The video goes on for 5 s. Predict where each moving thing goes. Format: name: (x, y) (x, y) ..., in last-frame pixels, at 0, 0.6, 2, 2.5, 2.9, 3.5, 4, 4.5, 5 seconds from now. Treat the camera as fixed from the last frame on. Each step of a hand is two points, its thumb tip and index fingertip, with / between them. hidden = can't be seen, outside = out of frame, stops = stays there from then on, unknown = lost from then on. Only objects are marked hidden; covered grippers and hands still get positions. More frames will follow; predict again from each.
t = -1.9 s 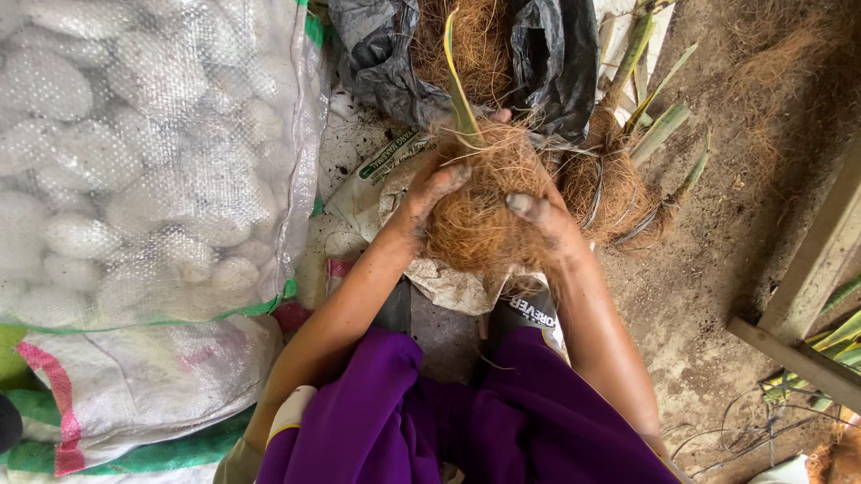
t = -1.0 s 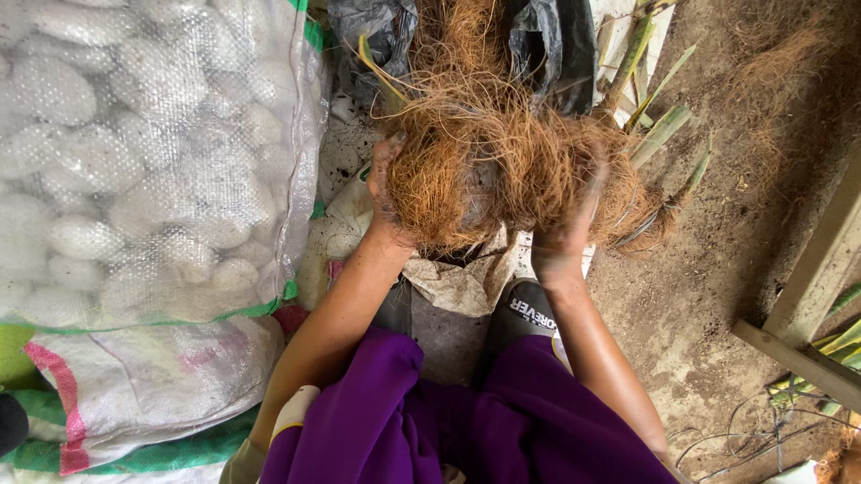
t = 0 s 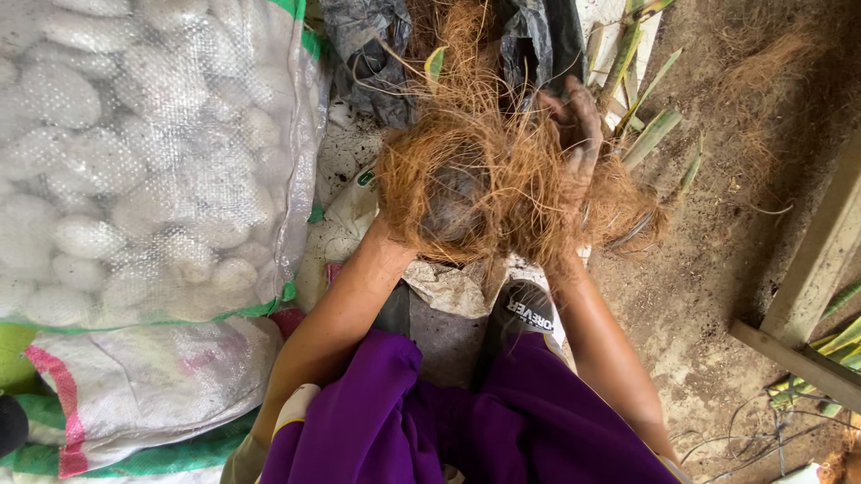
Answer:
coir-wrapped plant ball with a green leaf: (451, 191) (457, 185) (534, 172) (484, 171) (482, 153) (466, 145) (479, 163) (483, 161) (501, 169)
left hand: (411, 129)/(448, 114) (415, 146)/(434, 125) (439, 202)/(453, 116) (459, 147)/(471, 122) (419, 126)/(458, 107) (408, 124)/(423, 100) (425, 136)/(452, 115) (438, 159)/(449, 132) (480, 161)/(436, 112)
right hand: (553, 160)/(567, 120) (418, 276)/(467, 179) (596, 156)/(548, 144) (555, 160)/(537, 117) (489, 232)/(511, 224) (512, 235)/(522, 232) (484, 264)/(560, 196) (477, 181)/(539, 105) (542, 159)/(537, 127)

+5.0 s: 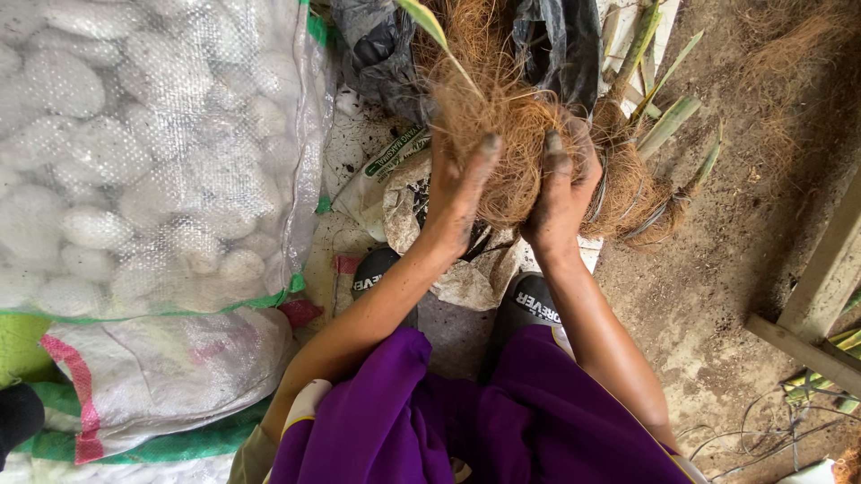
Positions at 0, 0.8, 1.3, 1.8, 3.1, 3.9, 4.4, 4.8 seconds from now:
coir-wrapped plant ball with a green leaf: (511, 159) (494, 181) (496, 183) (508, 170) (490, 204) (506, 177) (497, 181) (508, 185)
left hand: (490, 150)/(445, 101) (435, 151)/(462, 135) (438, 124)/(486, 124) (452, 126)/(478, 115) (457, 142)/(480, 140) (466, 146)/(474, 106) (444, 137)/(466, 132) (420, 133)/(469, 80)
right hand: (555, 148)/(549, 115) (609, 163)/(579, 134) (457, 273)/(534, 196) (481, 234)/(551, 150) (525, 257)/(553, 167) (503, 221)/(535, 155) (511, 226)/(566, 130) (473, 247)/(541, 180)

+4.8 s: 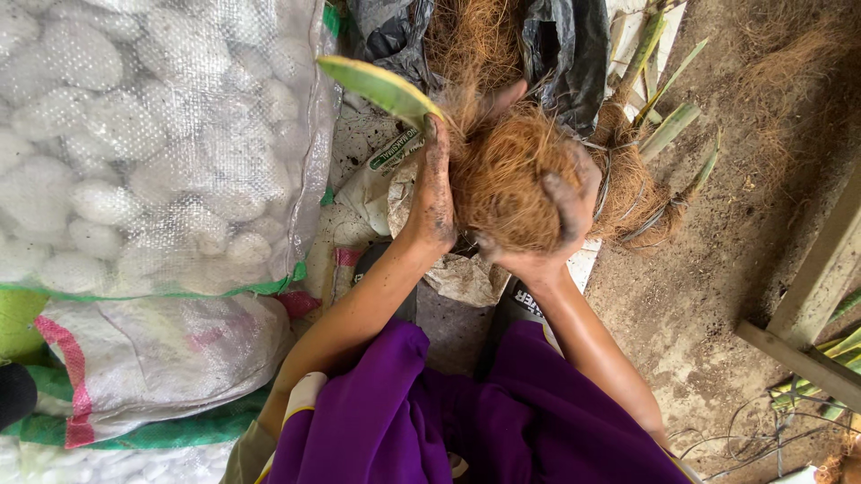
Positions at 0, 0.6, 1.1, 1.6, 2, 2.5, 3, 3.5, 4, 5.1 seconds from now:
coir-wrapped plant ball with a green leaf: (514, 181) (499, 184) (499, 179) (491, 164) (502, 176) (529, 174) (502, 186) (490, 199) (504, 191) (491, 159)
left hand: (429, 126)/(479, 77) (435, 146)/(471, 147) (430, 133)/(480, 127) (415, 110)/(476, 109) (437, 121)/(493, 124) (492, 149)/(499, 88) (454, 148)/(471, 128) (443, 159)/(459, 149) (479, 147)/(493, 123) (446, 120)/(475, 114)
right hand: (476, 242)/(546, 177) (523, 198)/(599, 123) (495, 265)/(516, 167) (523, 229)/(546, 202) (467, 248)/(570, 195) (532, 196)/(547, 130) (535, 180)/(604, 135) (462, 259)/(491, 181) (542, 176)/(538, 133) (515, 201)/(588, 121)

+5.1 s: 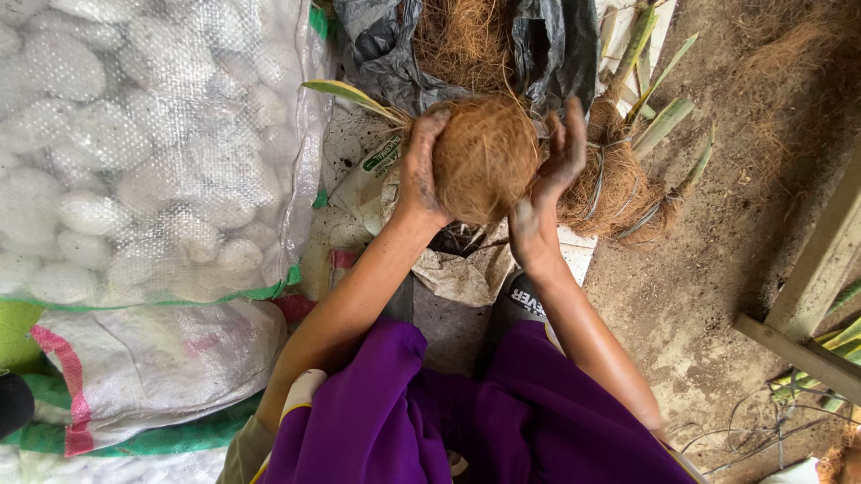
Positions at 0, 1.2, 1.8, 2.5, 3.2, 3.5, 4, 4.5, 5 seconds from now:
coir-wrapped plant ball with a green leaf: (484, 159) (503, 164) (484, 164) (491, 172) (475, 162) (502, 169) (491, 176) (497, 180) (482, 177)
left hand: (438, 120)/(467, 113) (467, 133)/(485, 107) (428, 115)/(478, 115) (448, 140)/(478, 116) (417, 121)/(463, 105) (455, 136)/(488, 97) (429, 126)/(471, 118) (460, 144)/(492, 119) (431, 129)/(464, 124)
right hand: (508, 200)/(579, 118) (536, 167)/(552, 122) (444, 246)/(503, 155) (527, 162)/(536, 108) (444, 206)/(462, 146) (531, 160)/(518, 117) (473, 246)/(544, 161) (512, 178)/(507, 125) (452, 257)/(563, 161)

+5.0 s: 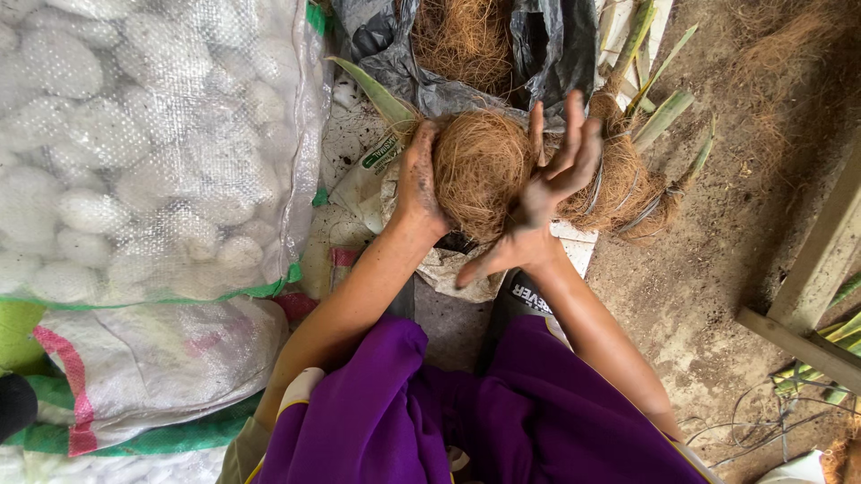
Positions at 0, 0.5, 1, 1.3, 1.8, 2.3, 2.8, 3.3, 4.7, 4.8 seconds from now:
left hand: (429, 124)/(463, 119) (450, 139)/(470, 89) (431, 128)/(468, 120) (432, 122)/(467, 116) (454, 147)/(487, 116) (432, 135)/(466, 125) (446, 137)/(464, 117) (468, 146)/(481, 100) (440, 137)/(472, 128) (436, 138)/(470, 128)
right hand: (452, 252)/(563, 154) (483, 183)/(492, 137) (629, 144)/(566, 84) (447, 243)/(479, 163) (512, 173)/(520, 118) (453, 259)/(512, 183) (494, 186)/(500, 134) (533, 171)/(506, 129) (497, 249)/(572, 171) (472, 258)/(532, 181)

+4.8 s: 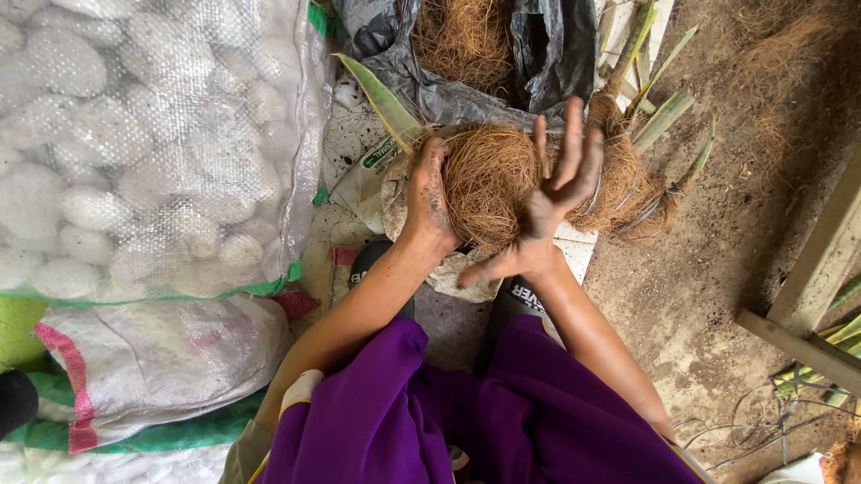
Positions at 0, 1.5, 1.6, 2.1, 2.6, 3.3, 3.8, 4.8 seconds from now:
coir-wrapped plant ball with a green leaf: (491, 186) (504, 197) (492, 196) (485, 187) (444, 188) (451, 183) (454, 176) (437, 202)
loose clump of brown coconut fibre: (461, 42) (461, 42) (461, 42) (461, 42) (461, 42) (459, 41) (497, 39) (721, 25)
left hand: (437, 138)/(471, 128) (464, 171)/(496, 135) (453, 163)/(481, 132) (438, 152)/(460, 120) (404, 161)/(433, 139) (430, 153)/(445, 107) (431, 157)/(453, 97) (395, 198)/(467, 128)
right hand: (472, 258)/(532, 181) (521, 190)/(510, 147) (514, 184)/(515, 130) (458, 225)/(483, 171) (526, 212)/(486, 160) (499, 111)/(490, 82) (557, 64)/(549, 40) (735, 50)/(763, 3)

